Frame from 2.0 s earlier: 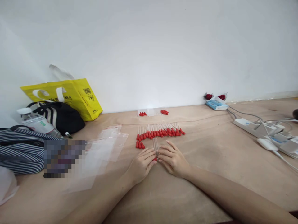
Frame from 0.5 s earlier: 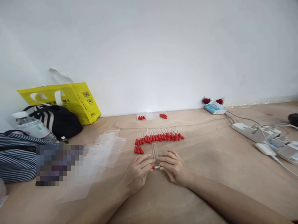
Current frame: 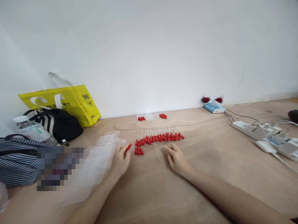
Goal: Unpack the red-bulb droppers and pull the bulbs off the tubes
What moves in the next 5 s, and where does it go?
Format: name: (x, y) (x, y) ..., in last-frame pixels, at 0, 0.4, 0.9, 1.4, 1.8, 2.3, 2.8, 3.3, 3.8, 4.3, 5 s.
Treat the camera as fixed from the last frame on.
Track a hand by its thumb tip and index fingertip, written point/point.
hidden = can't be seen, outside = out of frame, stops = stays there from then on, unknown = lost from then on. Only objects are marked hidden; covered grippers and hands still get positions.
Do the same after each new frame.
clear glass dropper tube: (162, 146) (159, 145) (158, 153) (158, 153) (158, 153) (158, 153) hidden hidden hidden hidden hidden
red rubber dropper bulb: (137, 143) (137, 143) (137, 143) (137, 141) (138, 138) (138, 136) (154, 165) (156, 163) (157, 165) (148, 161) (133, 149)
clear glass dropper tube: (137, 136) (137, 136) (137, 136) (140, 134) (142, 133) (144, 131) (162, 163) (161, 162) (161, 165) (163, 160) (161, 144)
left hand: (129, 149)/(131, 144) (135, 149)/(133, 148) (132, 150)/(132, 147) (144, 144)/(145, 137) (145, 142)/(148, 139) (138, 139)/(138, 136) (151, 166)/(155, 163) (155, 166)/(159, 161) (156, 165)/(158, 164) (146, 162)/(150, 161) (135, 151)/(134, 148)
right hand: (168, 153)/(161, 147) (163, 150)/(157, 146) (164, 150)/(158, 149) (167, 151)/(162, 149) (167, 151)/(162, 149) (168, 154)/(163, 149) (162, 163)/(159, 160) (165, 161)/(157, 157) (162, 165)/(158, 164) (166, 161)/(162, 159) (167, 150)/(160, 147)

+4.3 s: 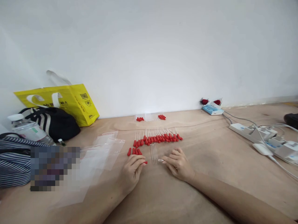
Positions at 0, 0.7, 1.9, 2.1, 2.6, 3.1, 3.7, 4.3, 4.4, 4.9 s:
red rubber dropper bulb: (146, 162) (131, 150) hidden hidden hidden hidden hidden hidden hidden hidden
clear glass dropper tube: (161, 161) (159, 145) (157, 154) (157, 154) hidden hidden hidden hidden hidden hidden
red rubber dropper bulb: (135, 144) (135, 144) (139, 142) (138, 142) (151, 167) (153, 165) (153, 168) (124, 147) (125, 148) (127, 153)
clear glass dropper tube: hidden hidden hidden (144, 135) (159, 165) (157, 166) (156, 167) (161, 144) (160, 145) (159, 155)
left hand: (144, 163)/(148, 162) (133, 152)/(132, 149) (142, 141)/(142, 142) (140, 144)/(142, 143) (149, 168)/(154, 165) (152, 168)/(156, 163) (147, 167)/(152, 167) (126, 148)/(125, 143) (127, 150)/(126, 147) (126, 150)/(127, 150)
right hand: (164, 162)/(160, 160) (165, 151)/(158, 149) (168, 153)/(165, 151) (168, 153)/(165, 149) (159, 167)/(156, 163) (159, 168)/(154, 164) (163, 167)/(156, 166) (169, 152)/(162, 146) (167, 151)/(161, 149) (161, 152)/(158, 151)

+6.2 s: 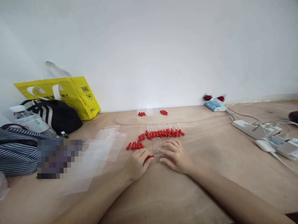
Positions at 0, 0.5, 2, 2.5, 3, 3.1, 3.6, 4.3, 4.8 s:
red rubber dropper bulb: (150, 157) (151, 159) (129, 141) hidden hidden hidden hidden hidden hidden
clear glass dropper tube: (158, 156) (156, 157) (163, 140) (161, 148) (161, 148) (161, 148) hidden hidden hidden
red rubber dropper bulb: (139, 138) (139, 138) (139, 138) (139, 138) (139, 138) (139, 138) (138, 137) (150, 154) (152, 159)
clear glass dropper tube: hidden hidden hidden hidden hidden hidden (140, 129) (155, 154) (156, 159)
left hand: (151, 157)/(150, 159) (153, 160)/(156, 155) (132, 142)/(128, 137) (133, 137)/(130, 136) (142, 134)/(139, 137) (142, 134)/(140, 137) (144, 145)/(143, 150) (150, 155)/(153, 152) (150, 159)/(150, 161)
right hand: (162, 160)/(159, 149) (160, 159)/(155, 155) (168, 145)/(161, 139) (163, 147)/(159, 144) (164, 147)/(160, 144) (164, 147)/(161, 144) (164, 149)/(164, 137) (159, 156)/(153, 151) (158, 158)/(155, 159)

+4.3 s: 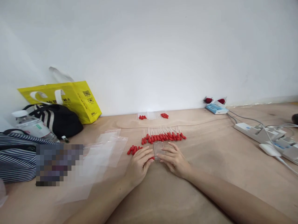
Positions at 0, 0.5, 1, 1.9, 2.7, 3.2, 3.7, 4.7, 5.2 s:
red rubber dropper bulb: (152, 159) (154, 164) (154, 165) (135, 141) hidden hidden (136, 144) stops
clear glass dropper tube: (157, 159) (158, 164) (159, 165) (165, 143) (164, 153) hidden hidden hidden hidden
red rubber dropper bulb: (143, 141) (143, 141) (143, 141) (143, 141) (143, 141) (141, 145) (151, 162) (155, 167) (146, 162)
clear glass dropper tube: hidden hidden hidden hidden hidden (147, 140) (158, 161) (159, 166) (167, 153)
left hand: (152, 160)/(155, 157) (152, 164)/(153, 167) (149, 164)/(152, 168) (135, 141)/(135, 140) (145, 138)/(141, 141) (142, 145)/(142, 148) (154, 162)/(154, 162) (153, 168)/(155, 170) (146, 164)/(150, 165)
right hand: (162, 161)/(155, 156) (160, 163)/(158, 164) (161, 164)/(158, 165) (172, 149)/(164, 145) (168, 151)/(165, 152) (169, 151)/(166, 144) (159, 162)/(156, 159) (161, 165)/(158, 166) (168, 158)/(163, 158)

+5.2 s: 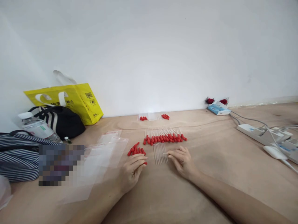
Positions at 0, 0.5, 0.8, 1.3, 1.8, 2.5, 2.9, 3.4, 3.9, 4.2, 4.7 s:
red rubber dropper bulb: (145, 163) (130, 145) (129, 144) hidden hidden (128, 144) (128, 144) (128, 144) (128, 144) hidden hidden
clear glass dropper tube: (167, 154) (169, 144) (167, 153) (167, 153) (167, 153) hidden hidden hidden hidden hidden hidden
red rubber dropper bulb: (145, 141) (145, 141) (145, 141) (145, 141) (149, 148) (155, 160) (157, 161) (156, 165) (154, 164) (134, 144) (128, 144)
clear glass dropper tube: hidden hidden hidden hidden hidden (162, 160) (162, 161) (161, 164) (159, 163) (163, 145) (152, 148)
left hand: (146, 165)/(150, 166) (127, 146)/(127, 142) (133, 143)/(131, 146) (141, 139)/(138, 141) unknown
right hand: (168, 159)/(163, 159) (173, 149)/(166, 145) (171, 151)/(165, 148) (170, 150)/(166, 148) (171, 151)/(166, 149) (163, 160)/(159, 156) (161, 162)/(157, 158) (162, 163)/(160, 165) (165, 162)/(161, 162) (169, 152)/(163, 146) (156, 151)/(153, 153)

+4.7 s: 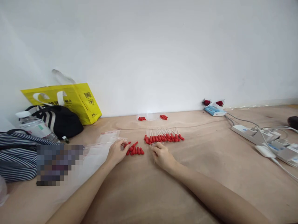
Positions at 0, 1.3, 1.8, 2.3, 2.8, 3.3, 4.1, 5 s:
clear glass dropper tube: (151, 148) (152, 154) (152, 154) hidden hidden hidden hidden hidden
red rubber dropper bulb: (146, 139) (144, 141) (142, 141) (152, 162) (155, 162) (155, 164) (147, 157) (128, 147)
clear glass dropper tube: hidden hidden (147, 133) (159, 161) (159, 162) (159, 163) (161, 157) (148, 151)
left hand: (129, 145)/(128, 146) (144, 141)/(140, 144) (142, 143)/(141, 146) (151, 161)/(151, 161) (154, 162)/(158, 158) (153, 164)/(154, 166) (143, 157)/(147, 155) (128, 143)/(128, 146)
right hand: (154, 151)/(151, 153) (164, 156)/(162, 154) (172, 151)/(168, 144) (161, 163)/(157, 158) (163, 161)/(157, 158) (162, 163)/(159, 163) (167, 157)/(163, 154) (148, 156)/(150, 159)

